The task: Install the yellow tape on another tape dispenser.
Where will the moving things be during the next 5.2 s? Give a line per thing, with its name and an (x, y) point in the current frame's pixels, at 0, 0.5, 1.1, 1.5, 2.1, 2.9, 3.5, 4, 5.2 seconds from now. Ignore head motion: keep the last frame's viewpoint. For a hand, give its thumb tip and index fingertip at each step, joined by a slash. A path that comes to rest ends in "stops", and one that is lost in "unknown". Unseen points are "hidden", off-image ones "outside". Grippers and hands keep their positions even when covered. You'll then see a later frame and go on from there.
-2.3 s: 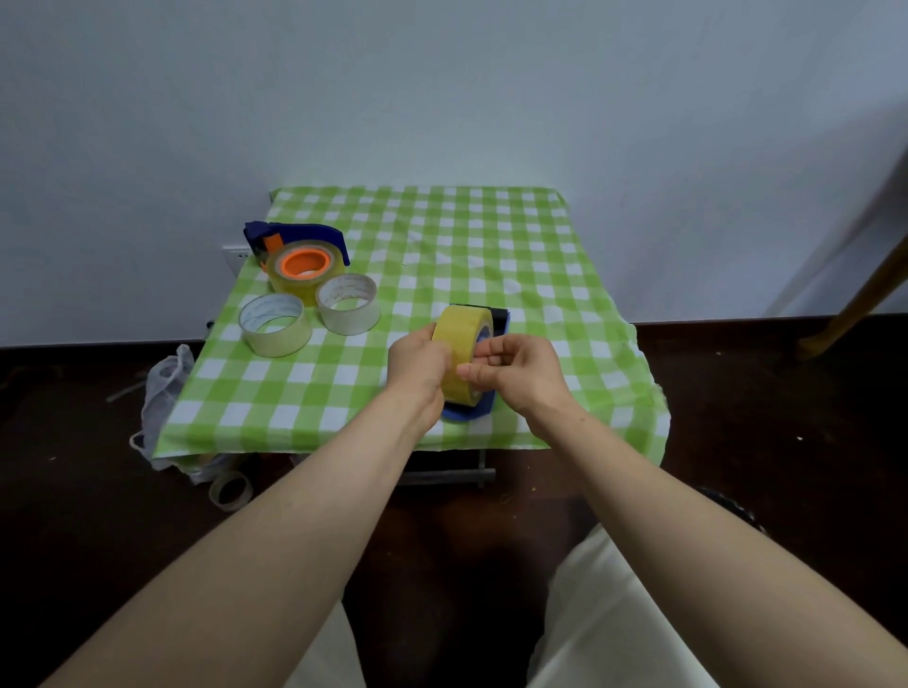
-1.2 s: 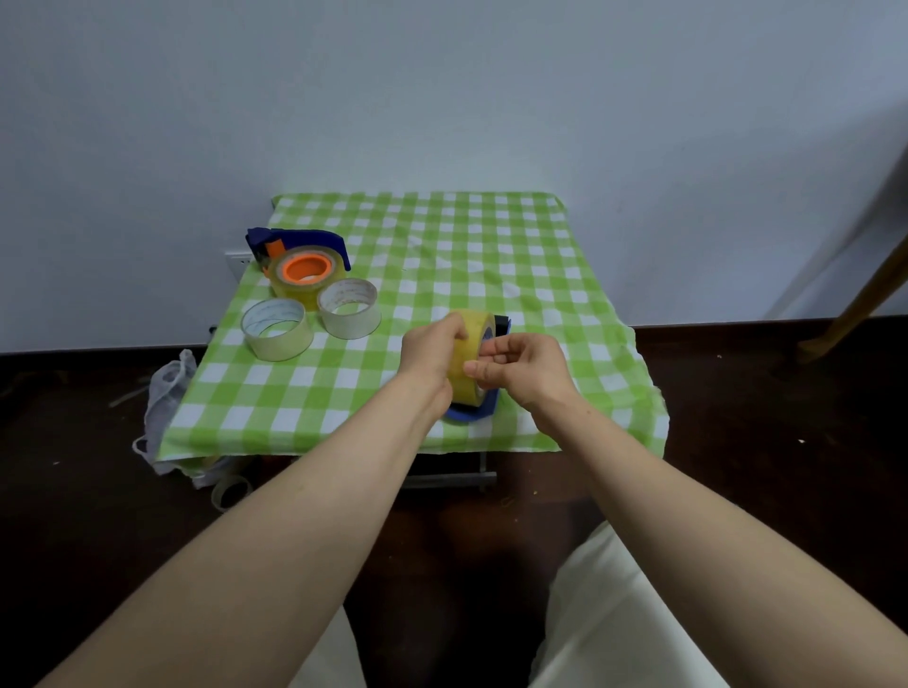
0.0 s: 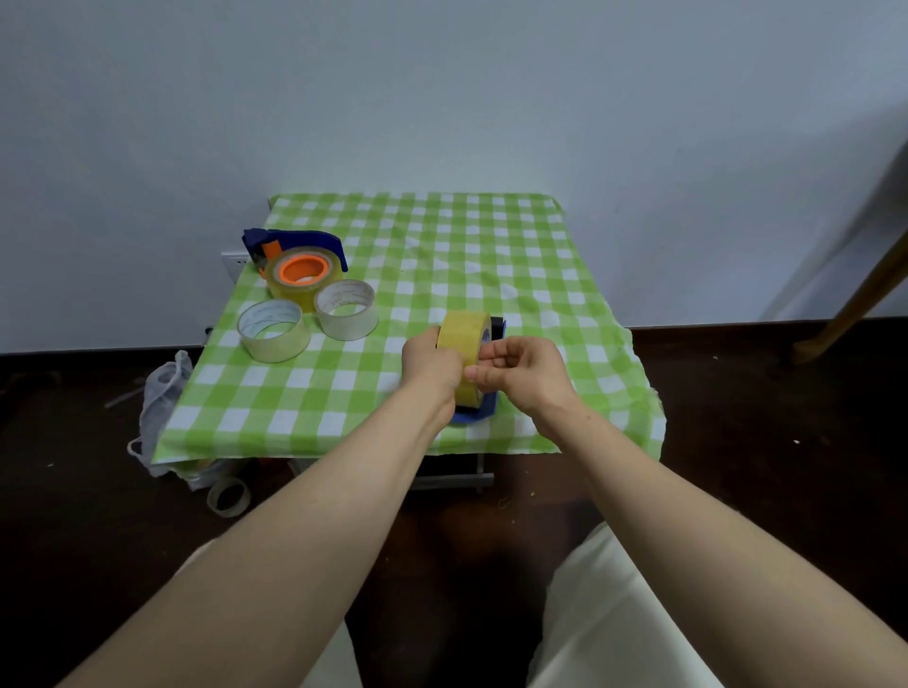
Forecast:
left hand: (458, 367)/(473, 342) (447, 344)/(448, 344) (477, 355)/(469, 320) (480, 347)/(478, 319) (483, 342)/(480, 318) (479, 344)/(474, 320) (478, 344)/(469, 319) (481, 341)/(477, 322) (508, 389)/(487, 358)
right hand: (464, 378)/(472, 362) (475, 371)/(486, 355) (488, 334)/(496, 311) (469, 315)/(461, 312) (468, 316)/(474, 311) (479, 311)/(475, 306) (478, 318)/(467, 311) (483, 315)/(479, 315) (488, 309)/(488, 310)

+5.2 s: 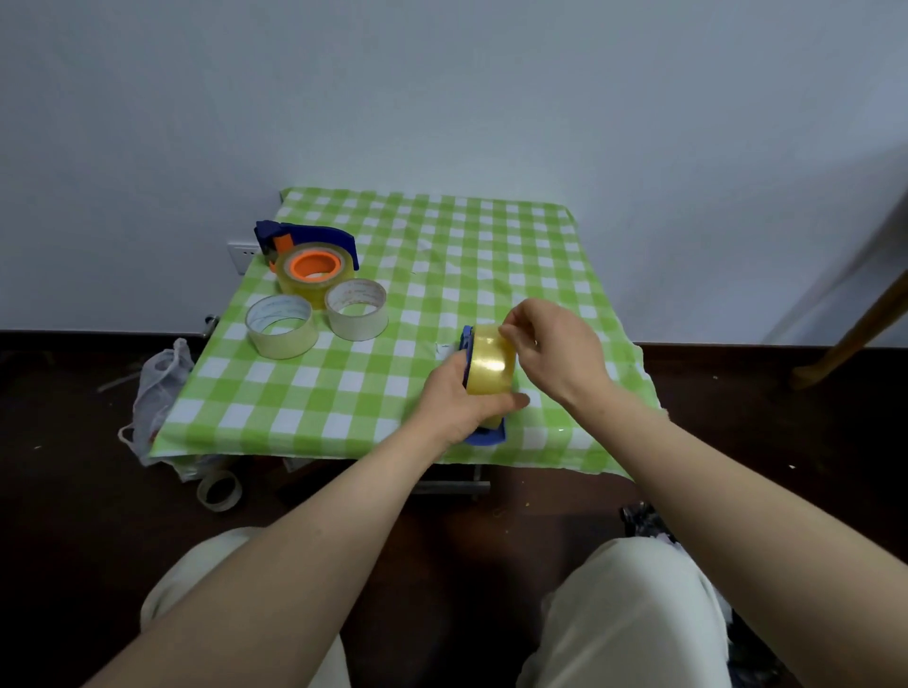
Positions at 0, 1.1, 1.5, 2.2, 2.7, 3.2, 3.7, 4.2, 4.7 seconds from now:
left hand: (523, 402)/(501, 369) (536, 435)/(506, 395) (517, 425)/(494, 403) (528, 438)/(497, 388) (520, 409)/(490, 403) (498, 403)/(487, 399) (484, 373)/(473, 396) (490, 363)/(464, 398) (490, 359)/(462, 387)
right hand: (508, 320)/(507, 320) (523, 319)/(523, 327) (514, 310)/(513, 318) (531, 298)/(529, 301) (539, 279)/(535, 283) (529, 314)/(528, 316) (514, 320)/(531, 317) (533, 333)/(549, 332) (521, 366)/(550, 360)

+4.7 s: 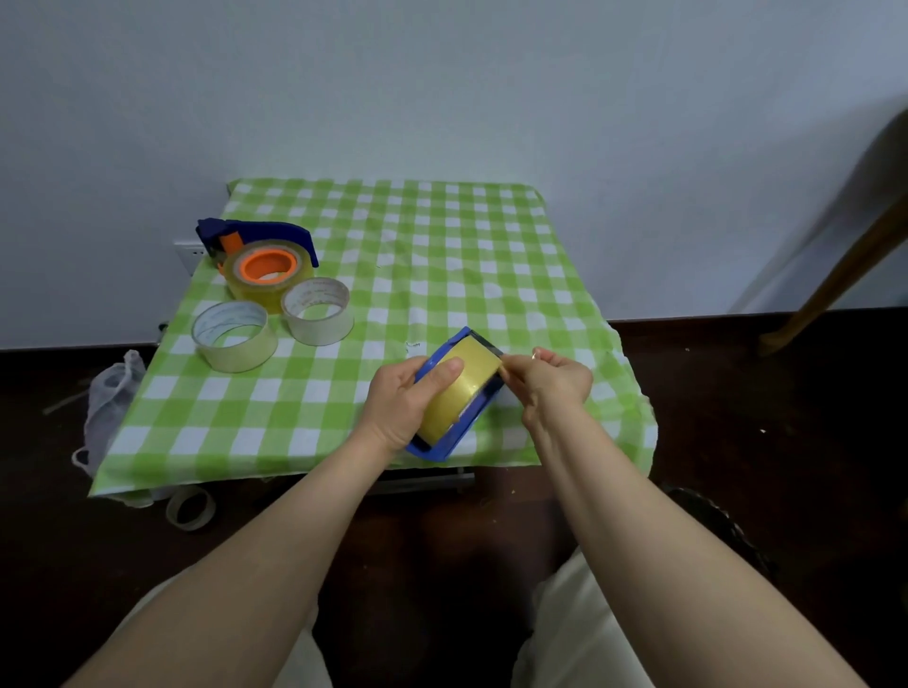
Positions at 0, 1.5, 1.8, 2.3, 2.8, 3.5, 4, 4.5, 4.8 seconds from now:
left hand: (464, 362)/(436, 393) (457, 339)/(451, 387) (452, 345)/(446, 386) (453, 339)/(434, 391) (427, 342)/(426, 395) (407, 344)/(417, 397) (409, 350)/(417, 400) (419, 350)/(411, 407) (419, 347)/(413, 404)
right hand: (498, 363)/(528, 355) (509, 336)/(525, 321) (507, 339)/(518, 326) (515, 334)/(527, 324) (494, 354)/(511, 337) (485, 340)/(487, 349) (495, 335)/(492, 347) (480, 337)/(481, 347) (488, 347)/(491, 356)

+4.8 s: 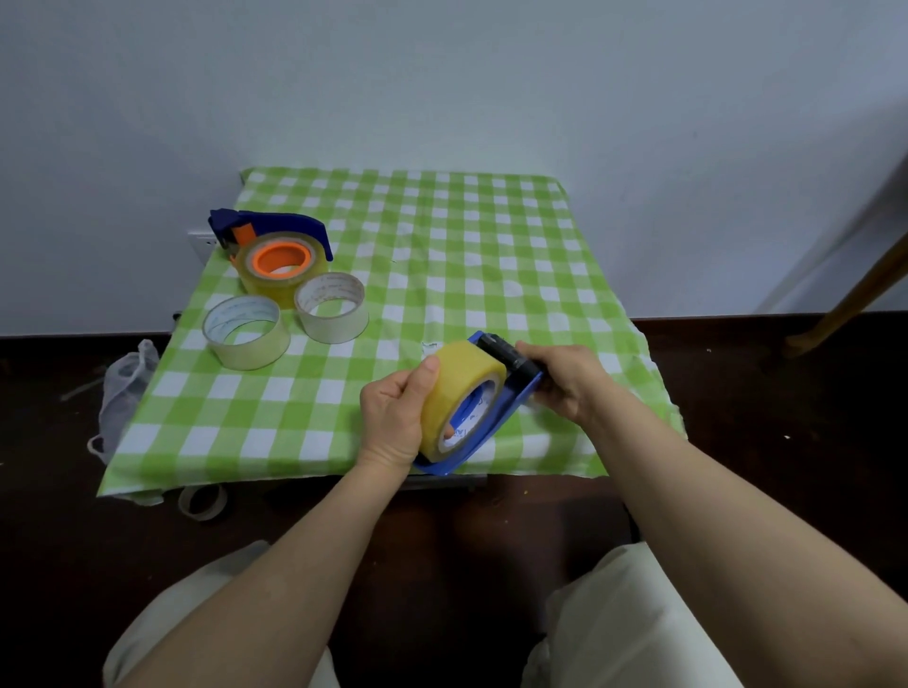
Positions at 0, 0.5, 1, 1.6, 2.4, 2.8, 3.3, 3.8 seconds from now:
blue tape dispenser with yellow tape roll and blue hub: (467, 401) (466, 400) (460, 391) (444, 312) (398, 206) (369, 207) (362, 210) (355, 211)
left hand: (439, 353)/(430, 410) (439, 351)/(432, 410) (420, 333)/(436, 391) (382, 247)/(428, 280) (302, 224)/(313, 235) (244, 243)/(251, 256) (247, 254)/(246, 267) (226, 333)/(220, 329)
right hand: (509, 350)/(512, 359) (499, 338)/(502, 354) (530, 334)/(508, 361) (415, 341)/(441, 316) (378, 241)/(399, 229) (356, 230)/(379, 224) (353, 240)/(368, 205) (340, 313)/(336, 311)

